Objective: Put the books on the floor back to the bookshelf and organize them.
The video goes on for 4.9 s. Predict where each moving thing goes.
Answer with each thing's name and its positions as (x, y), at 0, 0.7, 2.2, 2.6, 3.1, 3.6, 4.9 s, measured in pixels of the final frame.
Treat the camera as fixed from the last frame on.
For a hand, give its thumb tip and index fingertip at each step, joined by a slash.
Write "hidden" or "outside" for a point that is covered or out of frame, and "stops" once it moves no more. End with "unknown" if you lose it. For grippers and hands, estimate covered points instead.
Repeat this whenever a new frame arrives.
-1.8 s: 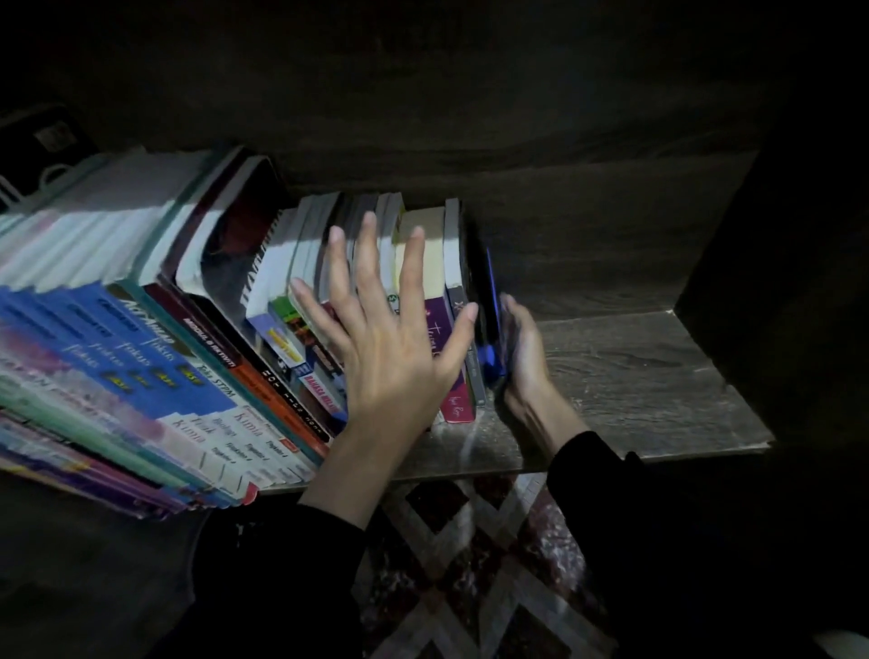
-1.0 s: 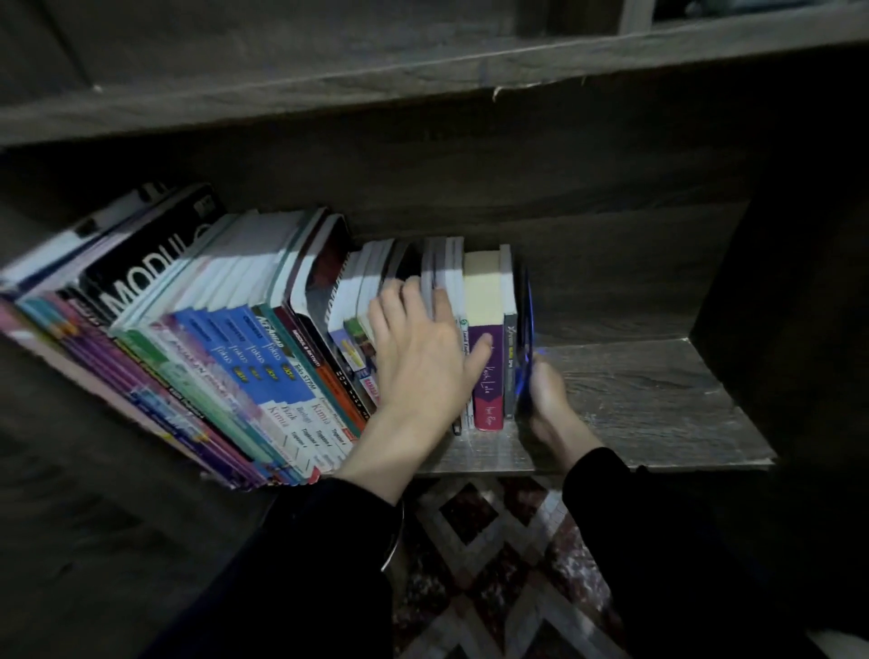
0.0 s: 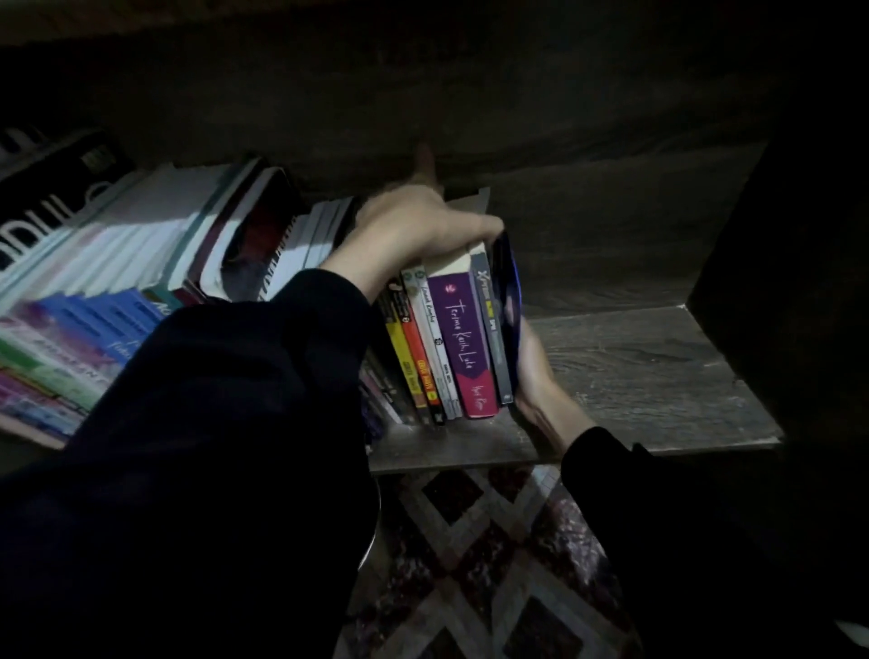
blue metal bookend: (508, 306) (514, 308) hidden hidden (490, 316) (493, 338) (492, 354)
bunch of small paperbacks with a thick purple book: (441, 330) (422, 339) (447, 336) (422, 342) (420, 339) (414, 332) (404, 338)
left hand: (503, 221)/(420, 135) (476, 240)/(402, 233) (470, 229)/(401, 192) (423, 216)/(374, 164) (462, 357)/(429, 222) (431, 363)/(429, 239) (356, 351)/(407, 250)
right hand: (497, 299)/(488, 303) (512, 288)/(541, 250) (498, 321)/(494, 324) (484, 325)/(460, 333) (490, 351)/(496, 325) (429, 398)/(503, 343) (447, 414)/(501, 353)

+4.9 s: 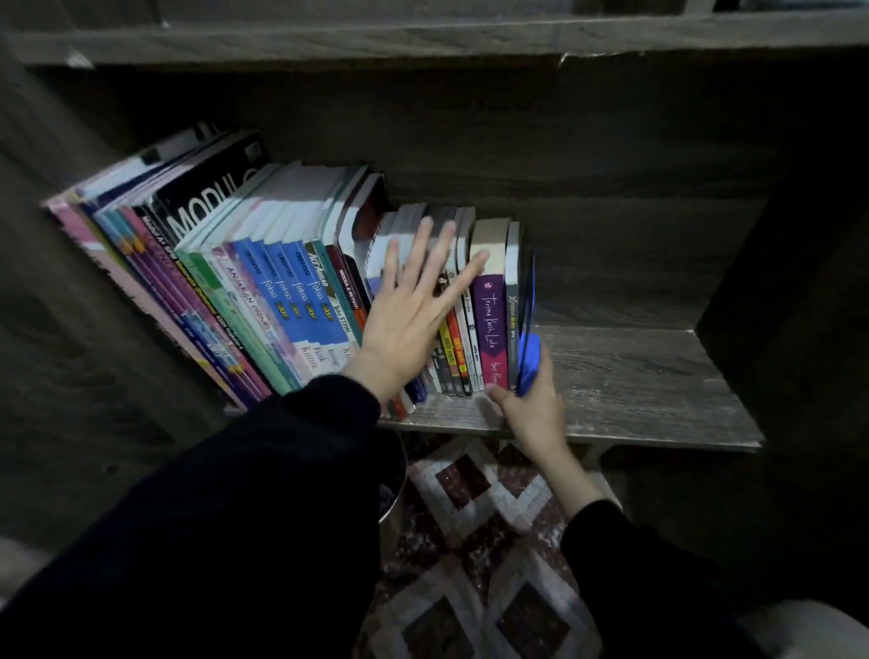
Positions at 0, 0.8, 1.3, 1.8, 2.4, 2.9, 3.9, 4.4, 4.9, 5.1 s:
bunch of small paperbacks with a thick purple book: (462, 315) (457, 309) (457, 309) (457, 309) (457, 309) (457, 309) (455, 301) (454, 298) (452, 309) (452, 309)
left hand: (422, 321)/(485, 242) (341, 386)/(252, 307) (327, 399)/(219, 315) (326, 396)/(218, 317) (352, 409)/(237, 333) (413, 400)/(413, 330) (480, 406)/(487, 347) (480, 408)/(485, 349) (310, 353)/(247, 305) (187, 320)/(104, 292)
right hand: (484, 386)/(533, 344) (335, 432)/(406, 372) (324, 437)/(406, 379) (366, 415)/(386, 384) (374, 406)/(392, 382) (454, 402)/(452, 382) (481, 396)/(536, 326) (482, 393)/(519, 322) (394, 369)/(406, 296) (279, 416)/(258, 321)

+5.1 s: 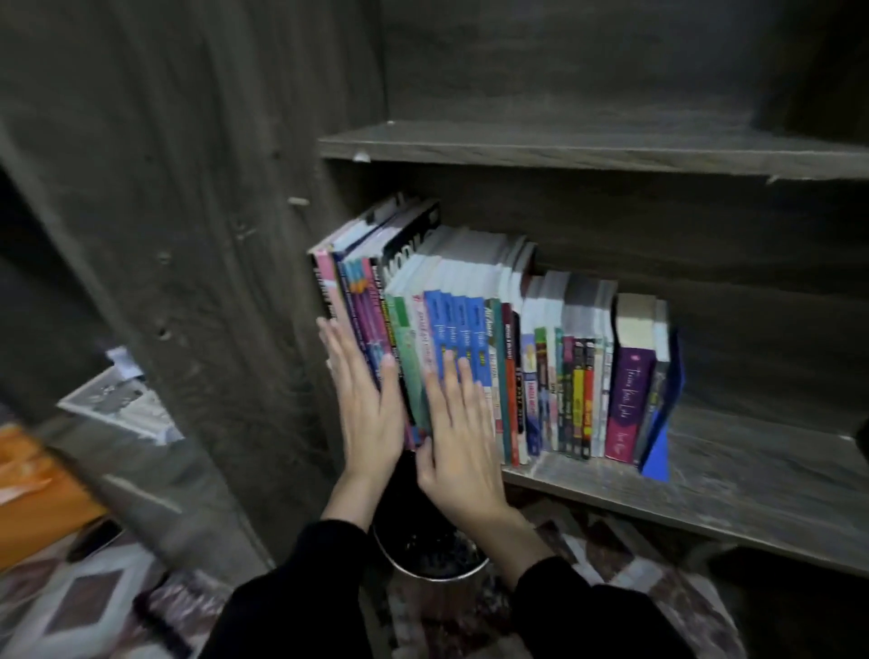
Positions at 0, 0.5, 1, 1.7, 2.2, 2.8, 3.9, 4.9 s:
left hand: (385, 352)/(329, 321) (418, 312)/(342, 287) (424, 338)/(355, 302) (418, 423)/(377, 407) (396, 416)/(389, 413) (417, 445)/(356, 403) (463, 449)/(422, 371) (493, 445)/(494, 373)
right hand: (431, 446)/(433, 361) (400, 429)/(420, 352) (417, 436)/(425, 360) (422, 429)/(420, 376) (426, 434)/(420, 375) (423, 448)/(419, 377) (502, 482)/(499, 409) (536, 450)/(538, 384)

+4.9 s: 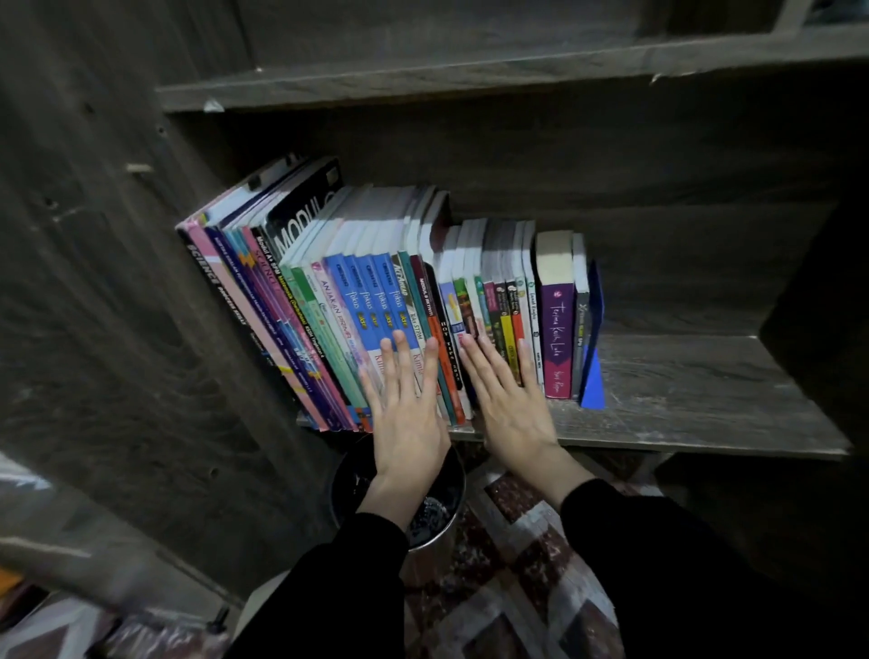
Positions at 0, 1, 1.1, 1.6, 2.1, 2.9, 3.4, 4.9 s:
left hand: (435, 409)/(420, 335) (491, 408)/(492, 335) (499, 398)/(503, 332) (493, 395)/(514, 331) (531, 411)/(550, 343) (554, 406)/(563, 349) (446, 415)/(388, 361) (366, 319)/(311, 274)
right hand: (479, 404)/(468, 338) (516, 413)/(503, 363) (517, 412)/(500, 366) (545, 407)/(549, 353) (576, 438)/(582, 412) (589, 427)/(590, 416) (494, 421)/(484, 406) (401, 348)/(430, 266)

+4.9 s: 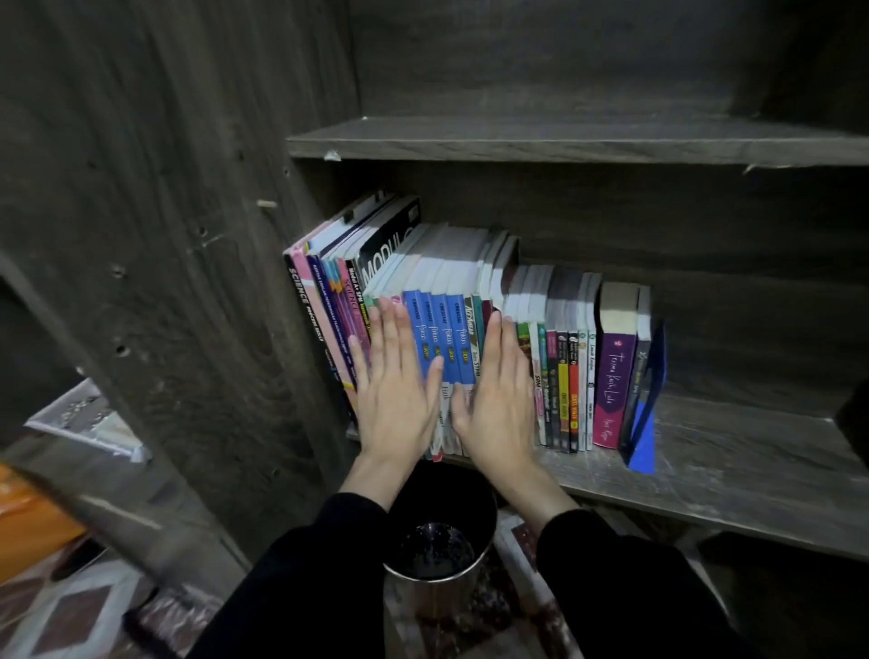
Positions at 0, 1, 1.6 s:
left hand: (432, 352)/(389, 305) (438, 463)/(432, 437) (417, 447)/(352, 428)
right hand: (460, 383)/(499, 311) (474, 480)/(511, 414) (471, 485)/(511, 413)

